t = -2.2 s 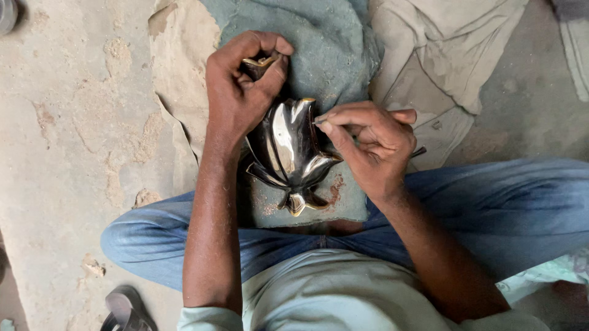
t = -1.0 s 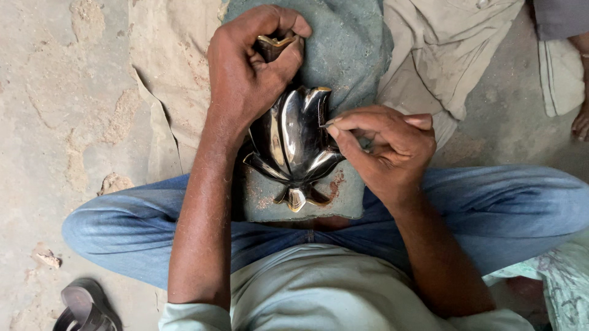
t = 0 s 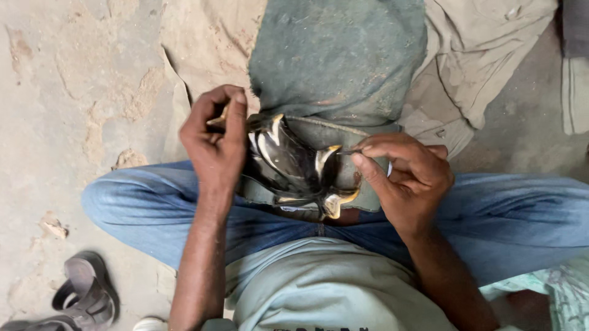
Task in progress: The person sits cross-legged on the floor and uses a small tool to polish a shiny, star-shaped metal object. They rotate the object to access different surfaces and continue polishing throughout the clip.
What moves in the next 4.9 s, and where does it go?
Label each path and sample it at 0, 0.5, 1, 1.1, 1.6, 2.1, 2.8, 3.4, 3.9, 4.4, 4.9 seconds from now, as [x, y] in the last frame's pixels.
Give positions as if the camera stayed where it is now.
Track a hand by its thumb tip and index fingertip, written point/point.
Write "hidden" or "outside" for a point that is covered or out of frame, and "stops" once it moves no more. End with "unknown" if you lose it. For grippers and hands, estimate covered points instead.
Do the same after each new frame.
shiny black and gold metal ornament: [278, 158] [296, 156] [304, 157] [304, 157] [288, 155] [292, 145] [316, 142] [321, 154] [317, 154] [321, 152] [322, 151]
small thin pen-like hand tool: [366, 152] [361, 155] [367, 151] [369, 150] [352, 140] [364, 176] [378, 135] [373, 155] [368, 155] stops
left hand: [239, 95]/[238, 92] [250, 99]/[251, 111] [257, 102]/[258, 96] [258, 101]/[257, 95] [253, 108]/[249, 95] [353, 92]/[347, 86] [322, 203]/[305, 120] [299, 202]/[321, 126] [296, 203]/[320, 125] [295, 205]/[319, 125] [296, 200]/[322, 123]
right hand: [355, 153]/[370, 146] [349, 157]/[362, 143] [351, 152]/[357, 146] [354, 151]/[360, 144] [342, 143]/[350, 136] [364, 178]/[367, 168] [363, 139]/[369, 127] [364, 156]/[372, 149] [355, 155]/[365, 151] [351, 157]/[362, 152] [353, 158]/[361, 156]

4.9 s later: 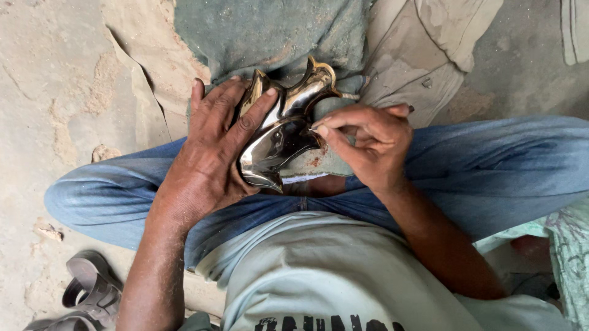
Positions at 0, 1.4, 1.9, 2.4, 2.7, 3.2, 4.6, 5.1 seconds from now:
shiny black and gold metal ornament: [283, 124] [281, 122] [282, 121] [282, 119] [284, 121] [284, 119] [286, 119] [270, 105]
small thin pen-like hand tool: [338, 126] [344, 142] [353, 109] [340, 117] [341, 118] [344, 121] [342, 138] [377, 151]
left hand: [265, 182]/[273, 91] [274, 183]/[268, 88] [273, 178]/[270, 85] [265, 173]/[270, 82] [270, 173]/[271, 84] [272, 179]/[271, 85] [273, 178]/[272, 83] [322, 162]/[226, 96]
right hand: [323, 127]/[330, 123] [330, 146]/[338, 145] [329, 122]/[339, 106] [322, 119]/[330, 111] [326, 121]/[334, 115] [329, 125]/[337, 123] [339, 139]/[344, 140] [361, 151]/[363, 153]

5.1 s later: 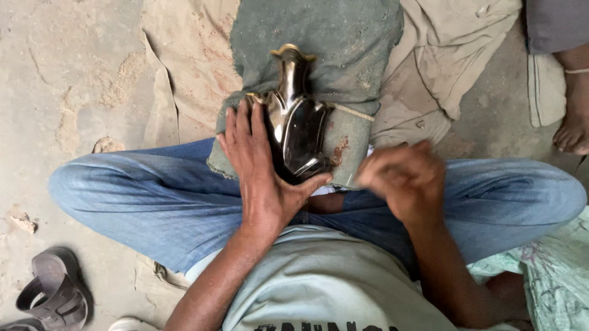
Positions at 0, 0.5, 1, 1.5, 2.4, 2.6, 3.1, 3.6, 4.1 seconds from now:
shiny black and gold metal ornament: [294, 120] [285, 130] [288, 122] [287, 136] [288, 135] stops
small thin pen-like hand tool: [382, 173] [356, 239] [385, 157] [357, 137] [321, 99] [320, 96] [319, 96] [317, 103] [317, 111]
left hand: [331, 178]/[259, 105] [299, 71]/[282, 41] [276, 59]/[271, 59] [258, 82]/[252, 85] [274, 79]/[265, 82] [276, 78]/[265, 82] [276, 77]/[267, 80] stops
right hand: [368, 172]/[370, 173] [336, 240]/[335, 234] [361, 163]/[376, 149] [339, 139]/[352, 126] [305, 98]/[309, 88] [304, 97]/[309, 87] [309, 100]/[310, 89] [307, 107]/[309, 98] [307, 115]/[307, 109]

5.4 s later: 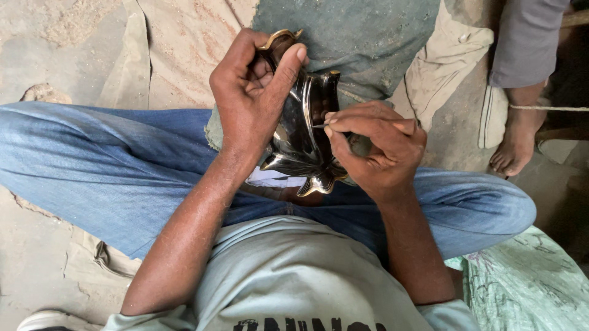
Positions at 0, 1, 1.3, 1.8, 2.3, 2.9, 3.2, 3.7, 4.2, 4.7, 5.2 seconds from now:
shiny black and gold metal ornament: [303, 120] [303, 118] [302, 119] [305, 118] [305, 116] [273, 121] [289, 118] [298, 119] stops
small thin pen-like hand tool: [339, 126] [342, 139] [341, 144] [343, 149] [345, 160] [337, 101] [348, 102] [351, 87] [352, 84] [346, 87] [341, 97]
left hand: [299, 53]/[288, 56] [301, 50]/[291, 55] [300, 52]/[290, 55] [302, 50]/[290, 59] [300, 48]/[288, 52] [265, 52]/[276, 57] [294, 51]/[289, 40] [301, 44]/[288, 44] stops
right hand: [329, 128]/[336, 124] [333, 140]/[340, 137] [333, 146]/[341, 144] [337, 152]/[344, 151] [338, 161]/[345, 160] [320, 98]/[335, 86] [331, 103]/[334, 99] [334, 87]/[345, 76] [333, 80]/[341, 71] [332, 85]/[340, 74] [331, 95]/[337, 89]

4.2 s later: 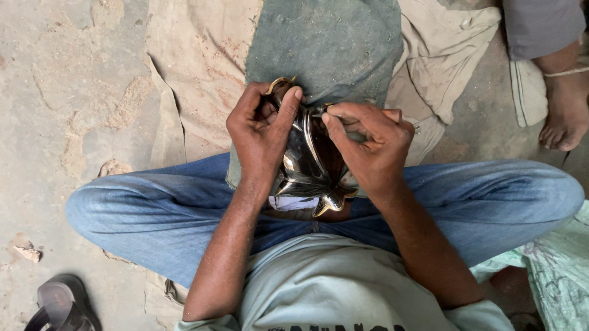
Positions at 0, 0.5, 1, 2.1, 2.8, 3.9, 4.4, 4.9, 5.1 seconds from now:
small thin pen-like hand tool: [344, 116] [339, 119] [337, 129] [334, 138] [338, 148] [341, 164] [344, 168] [345, 175] [354, 167]
right hand: [327, 116]/[332, 108] [328, 120]/[331, 111] [328, 129]/[331, 124] [328, 140]/[333, 136] [330, 150]/[334, 148] [336, 165]/[340, 162] [338, 171]/[343, 170] [339, 176]/[347, 178] [354, 165]/[358, 167]

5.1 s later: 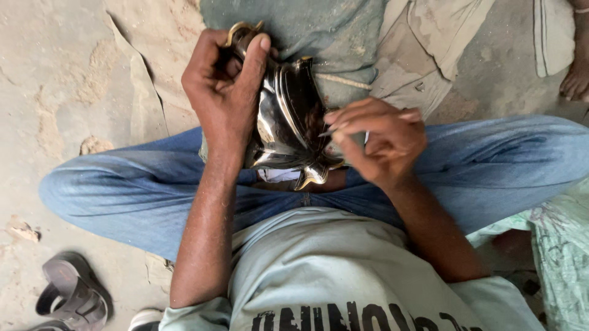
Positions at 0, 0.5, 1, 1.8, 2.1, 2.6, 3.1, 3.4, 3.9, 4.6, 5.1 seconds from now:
shiny black and gold metal ornament: [285, 110] [280, 120] stops
small thin pen-like hand tool: [341, 130] [363, 119] [359, 121] [365, 116] [355, 117] [350, 116] [345, 114] [339, 115] [335, 123] [333, 134] [338, 137]
left hand: [261, 40]/[252, 44] [232, 68]/[223, 79] [241, 70]/[214, 90] [239, 73]/[217, 88] [238, 74]/[218, 85] [238, 73]/[219, 85] [236, 73]/[221, 83] [234, 73]/[219, 81] [233, 72]/[218, 82] [234, 72]/[223, 88] [239, 65]/[228, 82]
right hand: [341, 127]/[345, 129] [352, 127]/[364, 117] [359, 120]/[375, 106] [336, 119]/[349, 106] [332, 117]/[341, 105] [328, 114]/[333, 105] [327, 114]/[331, 105] [326, 118]/[332, 110] [326, 124]/[331, 121] [327, 138]/[333, 132] [329, 138]/[337, 132]

